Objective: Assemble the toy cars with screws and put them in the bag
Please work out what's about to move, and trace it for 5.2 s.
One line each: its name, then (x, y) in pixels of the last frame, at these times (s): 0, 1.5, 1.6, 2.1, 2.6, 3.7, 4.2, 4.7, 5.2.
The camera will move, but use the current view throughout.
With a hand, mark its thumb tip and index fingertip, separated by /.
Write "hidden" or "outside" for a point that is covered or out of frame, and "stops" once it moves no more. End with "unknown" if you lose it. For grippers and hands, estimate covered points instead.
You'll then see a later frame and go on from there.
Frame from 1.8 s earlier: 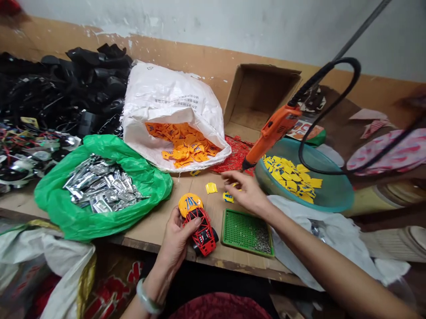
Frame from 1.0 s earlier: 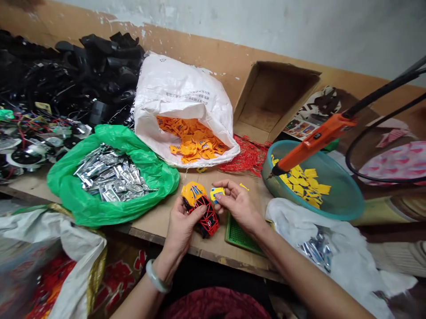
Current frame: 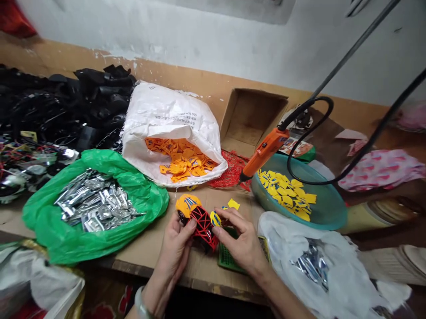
orange and red toy car: (196, 222) (204, 218) (204, 218) (201, 220) (188, 226) (210, 245) (209, 248) (208, 252) (210, 252)
yellow toy car roof panel: (216, 219) (216, 215) (217, 215) (212, 216) (198, 228) (211, 246) (210, 247) (210, 251) (212, 251)
orange electric screwdriver: (265, 152) (265, 152) (265, 152) (265, 152) (265, 152) (265, 152) (288, 162) (319, 217) (306, 221)
left hand: (198, 217)/(192, 205) (214, 216)/(207, 209) (214, 215)/(206, 209) (212, 215)/(203, 209) (204, 229)/(190, 218) (224, 248)/(210, 234) (217, 251)/(209, 234) (218, 254)/(210, 236) (221, 255)/(211, 237)
right hand: (214, 225)/(210, 210) (219, 217)/(213, 210) (219, 217)/(212, 210) (215, 220)/(209, 209) (201, 238)/(195, 225) (240, 239)/(235, 219) (266, 174)/(277, 158) (273, 212)/(276, 206) (264, 216)/(267, 212)

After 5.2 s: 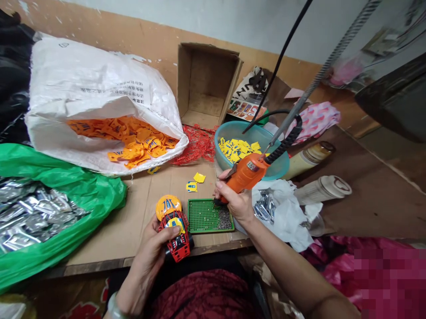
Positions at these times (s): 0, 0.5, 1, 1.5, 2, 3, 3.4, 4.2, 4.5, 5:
orange electric screwdriver: (244, 177) (242, 177) (234, 163) (178, 176) (180, 182) (250, 181) (248, 182) (192, 204) (188, 203) (210, 189)
right hand: (217, 182)/(221, 178) (216, 182)/(219, 178) (213, 171)/(217, 166) (176, 186)/(180, 178) (172, 195)/(179, 187) (223, 185)/(226, 181) (222, 186)/(224, 181) (193, 195)/(196, 186) (187, 198)/(192, 188) (186, 204)/(190, 193)

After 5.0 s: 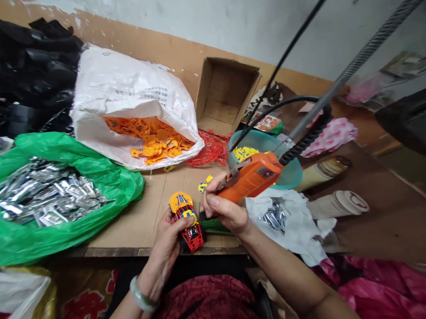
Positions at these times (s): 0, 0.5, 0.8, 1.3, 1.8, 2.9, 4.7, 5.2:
orange electric screwdriver: (248, 180) (268, 191) (264, 193) (263, 192) (262, 197) (258, 176) (239, 149) (233, 131)
left hand: (195, 217)/(185, 207) (191, 217)/(185, 207) (188, 217)/(184, 206) stops
right hand: (211, 198)/(212, 190) (237, 198)/(238, 193) (234, 198)/(235, 193) (234, 197)/(236, 192) (230, 204)/(233, 198) (225, 186)/(227, 179) (205, 170)/(207, 163) (282, 210)/(276, 207)

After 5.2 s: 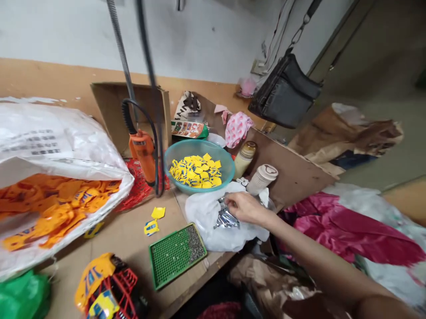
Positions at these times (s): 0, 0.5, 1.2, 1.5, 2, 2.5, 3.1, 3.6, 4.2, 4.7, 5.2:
orange and red toy car: hidden (131, 291) outside outside outside outside outside (100, 310) (92, 318) (97, 315) (90, 317)
yellow toy car roof panel: hidden (128, 290) outside outside outside outside outside (104, 306) (104, 300) hidden hidden
chrome toy car side panel: hidden hidden (120, 312) (118, 287) (104, 295) (114, 278) (114, 282) (118, 274) (111, 281) (99, 299) (105, 304)
right hand: (229, 207)/(224, 207) (235, 216)/(234, 217) (130, 298)/(126, 309) (118, 288)/(111, 265) (101, 294)/(100, 279) (119, 282)/(106, 265) (122, 282)/(103, 284) (126, 272)/(113, 275) (117, 275)/(106, 281) (116, 294)/(85, 304) (115, 305)/(89, 311)

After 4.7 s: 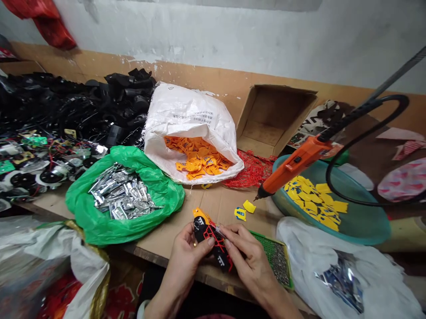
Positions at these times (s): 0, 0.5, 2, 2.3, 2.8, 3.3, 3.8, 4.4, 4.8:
orange and red toy car: (212, 240) (210, 237) (212, 236) (214, 243) (216, 247) (219, 252) (221, 255) (218, 255) (217, 253)
yellow toy car roof panel: hidden hidden hidden (222, 235) (223, 237) (229, 248) (230, 251) (227, 250) (227, 249)
orange electric screwdriver: (293, 166) (293, 166) (293, 166) (293, 166) (293, 166) (292, 163) (333, 200) (331, 251) (323, 250)
chrome toy car side panel: (220, 232) (221, 239) (219, 241) (214, 242) (215, 245) (218, 250) stops
left hand: (215, 236)/(210, 225) (220, 239)/(212, 231) (223, 237)/(214, 227) (219, 242)/(213, 228) (223, 245)/(217, 230) (225, 253)/(216, 238) (228, 255)/(218, 240) (223, 254)/(215, 240) (223, 252)/(215, 239)
right hand: (227, 239)/(214, 227) (224, 246)/(216, 234) (220, 247)/(215, 229) (222, 244)/(216, 226) (227, 242)/(224, 231) (281, 178)/(295, 162) (296, 214)/(299, 202) (282, 246)/(283, 237) (278, 246)/(278, 238)

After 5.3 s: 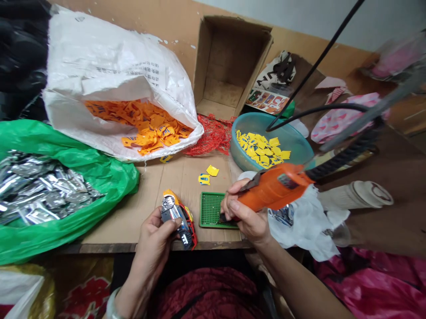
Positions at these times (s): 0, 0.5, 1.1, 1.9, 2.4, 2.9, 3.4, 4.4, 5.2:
orange electric screwdriver: (270, 191) (245, 154) (224, 160) (266, 171) (268, 189) (262, 191) (283, 174) (237, 177) (249, 163)
right hand: (232, 199)/(234, 190) (192, 178)/(195, 166) (180, 182)/(184, 169) (235, 173)/(230, 166) (232, 200)/(232, 190) (225, 203)/(225, 193) (231, 190)/(232, 181) (188, 201)/(193, 186) (203, 181)/(205, 170)

